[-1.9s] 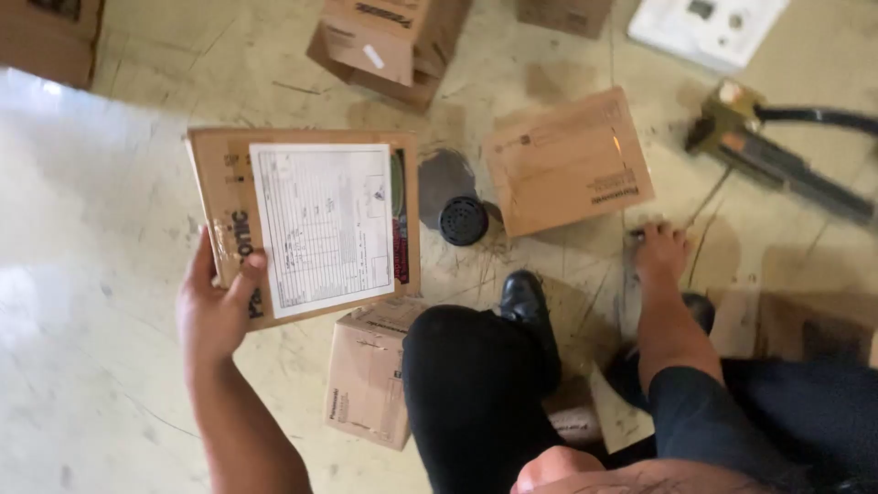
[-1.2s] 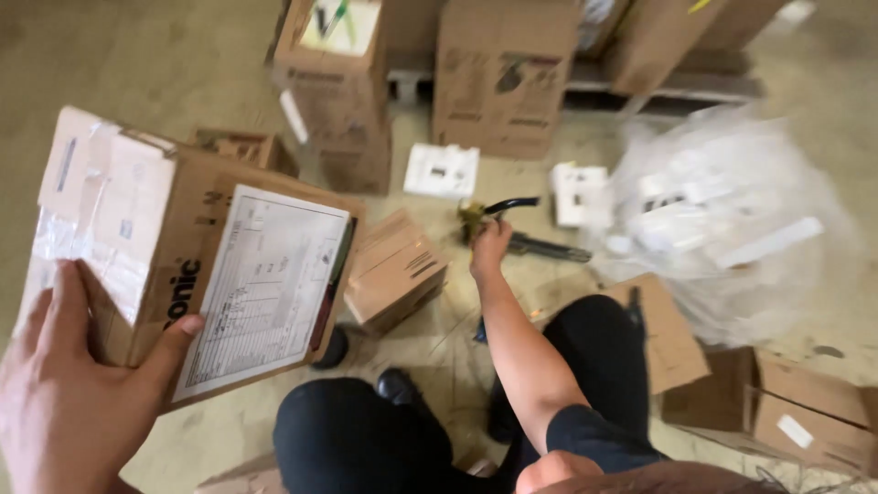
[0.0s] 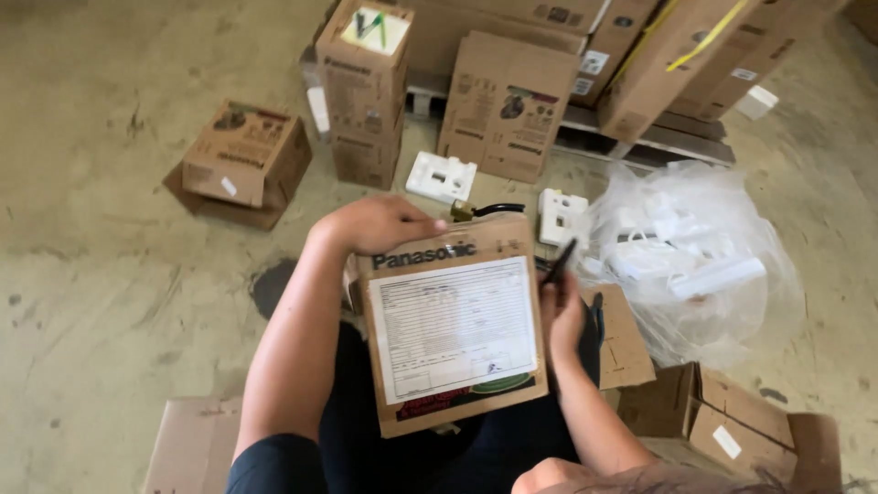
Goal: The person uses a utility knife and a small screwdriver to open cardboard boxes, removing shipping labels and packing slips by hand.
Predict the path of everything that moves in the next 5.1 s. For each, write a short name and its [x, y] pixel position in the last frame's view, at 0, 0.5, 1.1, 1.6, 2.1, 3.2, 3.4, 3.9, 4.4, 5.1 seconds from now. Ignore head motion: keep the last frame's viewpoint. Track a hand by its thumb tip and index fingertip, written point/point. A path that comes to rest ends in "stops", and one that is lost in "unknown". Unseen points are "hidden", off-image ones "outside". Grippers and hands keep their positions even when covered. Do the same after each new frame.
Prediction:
Panasonic cardboard box with taped white form: [453, 327] [443, 335] [438, 323] [427, 318] [439, 287] [440, 278] [440, 276] [438, 274] [436, 315] [428, 391]
black utility knife with yellow end: [557, 269] [487, 287] [477, 293] [504, 312] [479, 372] [471, 380] [474, 381] [481, 388] [552, 254] [618, 320]
left hand: [439, 230]/[432, 236] [375, 218]/[409, 241] [364, 258]/[385, 256] [399, 311]/[415, 262] [412, 317]/[412, 266] [407, 316]/[410, 267] [408, 315]/[409, 268] [404, 313]/[405, 267] [388, 348]/[405, 283] [395, 257]/[411, 278]
right hand: [540, 286]/[554, 269] [505, 299]/[478, 271] [483, 304]/[481, 274] [512, 333]/[509, 304] [508, 396]/[483, 365] [495, 403]/[468, 371] [499, 403]/[470, 373] [504, 409]/[479, 380] [557, 274]/[557, 247] [620, 336]/[626, 305]

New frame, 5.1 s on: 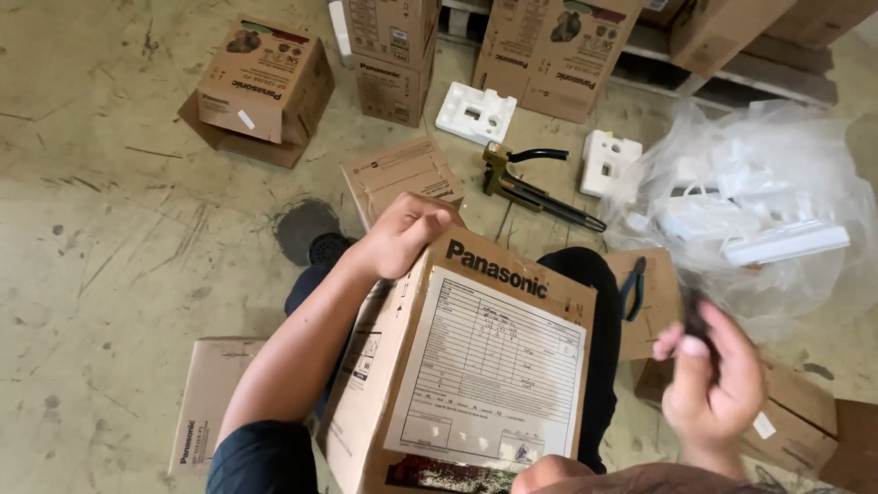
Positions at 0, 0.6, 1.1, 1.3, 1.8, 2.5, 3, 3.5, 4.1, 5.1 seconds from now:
black utility knife with yellow end: [693, 318] [515, 281] [502, 283] [501, 287] [517, 297] [539, 309] [557, 315] [566, 321] [565, 323] [579, 335]
left hand: [440, 220]/[456, 243] [449, 226]/[456, 262] [446, 229]/[469, 249] [442, 231]/[468, 250] [439, 235]/[463, 251] [434, 232]/[459, 256] [433, 229]/[454, 258] [431, 229]/[457, 254] [429, 226]/[457, 253] [430, 229]/[451, 248]
right hand: [693, 337]/[707, 303] [528, 302]/[497, 281] [515, 301]/[482, 282] [511, 305]/[479, 288] [530, 312]/[497, 296] [553, 320]/[521, 305] [569, 329]/[538, 311] [582, 333]/[553, 318] [595, 333]/[563, 321] [602, 352]/[585, 332]

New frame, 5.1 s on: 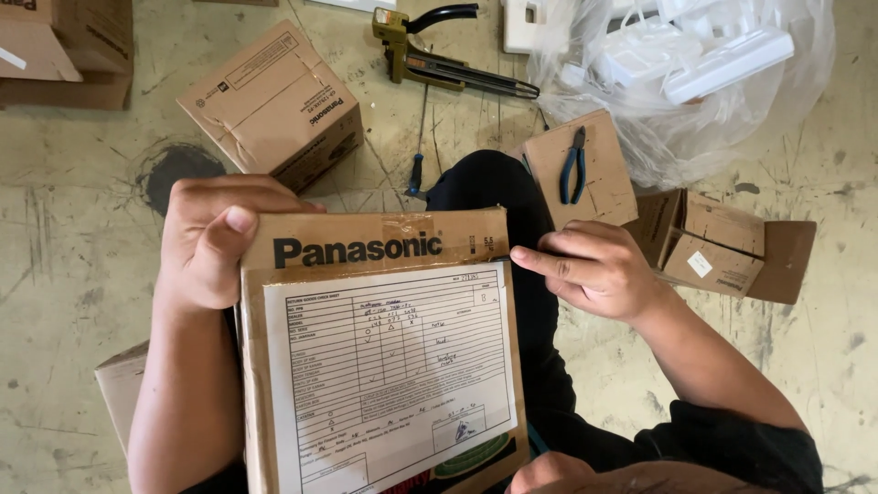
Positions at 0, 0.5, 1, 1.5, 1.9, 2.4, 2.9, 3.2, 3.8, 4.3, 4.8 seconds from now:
Panasonic cardboard box with taped white form: [384, 360] [385, 356] [382, 350] [380, 351] [376, 349] [378, 349] [371, 359] [373, 360] [378, 350] [374, 358] [380, 336]
black utility knife with yellow end: [510, 257] [517, 257] [524, 256] [532, 256] [534, 256] [538, 267] [508, 247] [499, 254] [510, 228] [510, 224] hidden
left hand: [250, 214]/[310, 211] [248, 219]/[307, 216] [246, 222]/[306, 216] [243, 219]/[302, 220] [238, 218]/[294, 216] [232, 222]/[289, 229] [124, 335]/[206, 281] [135, 349]/[215, 285] [136, 339]/[211, 287] [130, 351]/[212, 291] [187, 277]/[218, 271]
right hand: [541, 264]/[516, 257] [547, 264]/[524, 257] [552, 259]/[529, 253] [561, 260]/[539, 252] [566, 260]/[544, 251] [576, 293]/[553, 263] [553, 289]/[526, 242] [531, 298]/[514, 249] [556, 256]/[524, 224] [561, 245]/[517, 211] [558, 181]/[518, 135]

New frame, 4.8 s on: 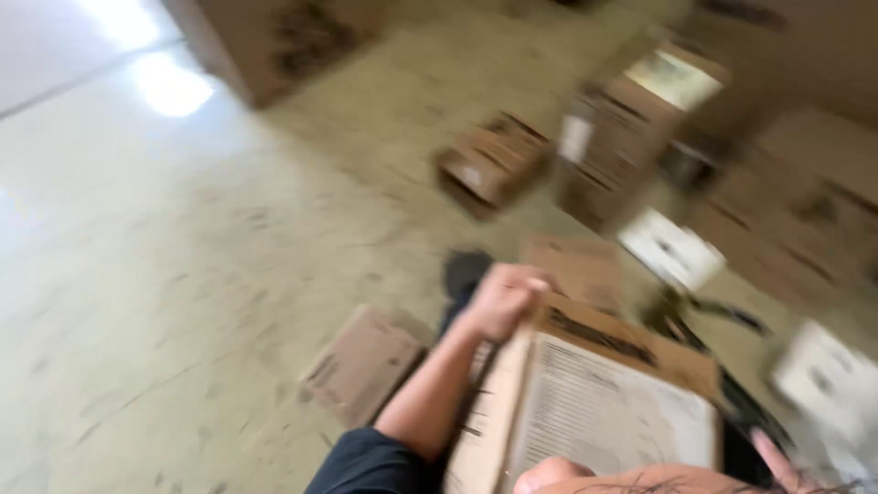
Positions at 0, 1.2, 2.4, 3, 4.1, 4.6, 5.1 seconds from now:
Panasonic cardboard box with taped white form: [590, 405] [557, 388] [534, 375] [543, 375] [539, 384] [539, 381] [524, 328]
black utility knife with yellow end: hidden [619, 299] [633, 329] [725, 361] [689, 388] [721, 410] [677, 293]
left hand: [539, 283]/[541, 294] [519, 270]/[529, 258] [554, 265]/[572, 274] [528, 274]/[549, 274] [512, 319]/[518, 288] [507, 321]/[516, 287] [461, 273]/[454, 242]
right hand: [775, 478]/[756, 408] [650, 342]/[636, 297] [664, 377]/[640, 325] [728, 392]/[738, 357] [718, 426]/[688, 379] [737, 440]/[708, 397] [690, 325]/[669, 279]

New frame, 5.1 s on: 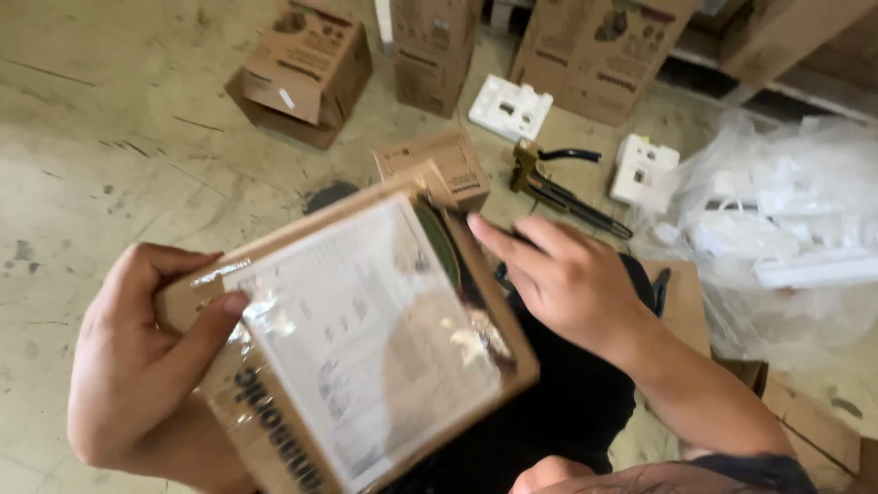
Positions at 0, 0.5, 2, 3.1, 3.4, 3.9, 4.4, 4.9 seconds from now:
Panasonic cardboard box with taped white form: [354, 332] [392, 337] [377, 357] [396, 351] [401, 348] stops
black utility knife with yellow end: [494, 231] [457, 210] [450, 270] [510, 335] [529, 349] [554, 376] [575, 398] [605, 381]
left hand: [242, 307]/[217, 270] [310, 321]/[297, 224] [406, 250]/[367, 224] [408, 250]/[367, 217] [408, 249]/[367, 216] [405, 249]/[365, 222] [402, 250]/[362, 229] [403, 252]/[363, 220]
right hand: [516, 258]/[479, 220] [474, 241]/[463, 189] [484, 317]/[458, 259] [540, 380]/[517, 331] [562, 400]/[535, 351] [591, 427]/[564, 384] [615, 445]/[590, 405] [632, 374]/[596, 379]

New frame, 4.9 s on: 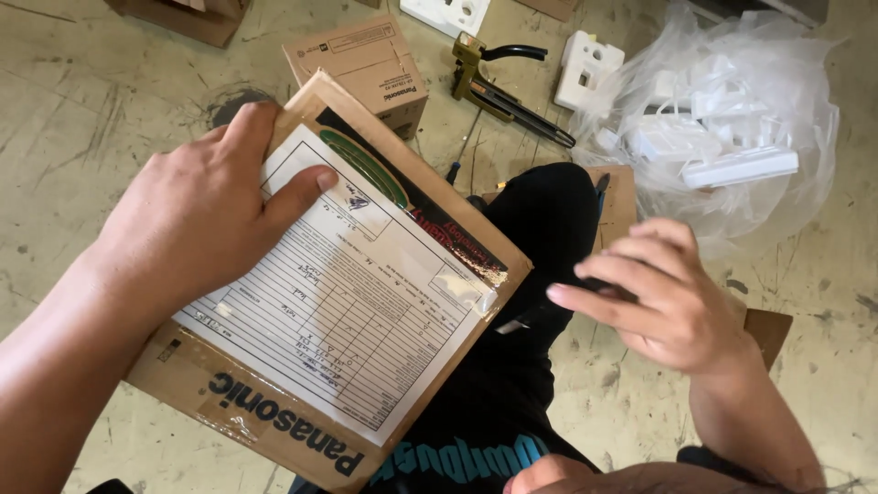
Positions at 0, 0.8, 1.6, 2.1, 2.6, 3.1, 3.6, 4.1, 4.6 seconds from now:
Panasonic cardboard box with taped white form: [335, 281] [324, 284] [298, 218] [219, 239] [217, 216] [212, 218] [215, 224] [230, 234] [228, 239]
black utility knife with yellow end: [565, 299] [564, 259] [510, 181] [428, 158] [476, 226] [470, 211] [472, 190] [491, 111] [475, 113]
left hand: [323, 167]/[262, 124] [323, 180]/[248, 145] [127, 136]/[28, 51] [340, 331]/[234, 175] [385, 339]/[259, 199] [388, 339]/[253, 206] [384, 343]/[254, 208] [375, 368]/[269, 216] [378, 371]/[272, 223]
right hand: [592, 289]/[557, 299] [570, 252]/[530, 274] [508, 227]/[506, 176] [438, 200]/[441, 137] [513, 239]/[474, 219] [511, 226]/[462, 208] [503, 201]/[472, 170] [502, 124]/[475, 120] [485, 128]/[458, 117]

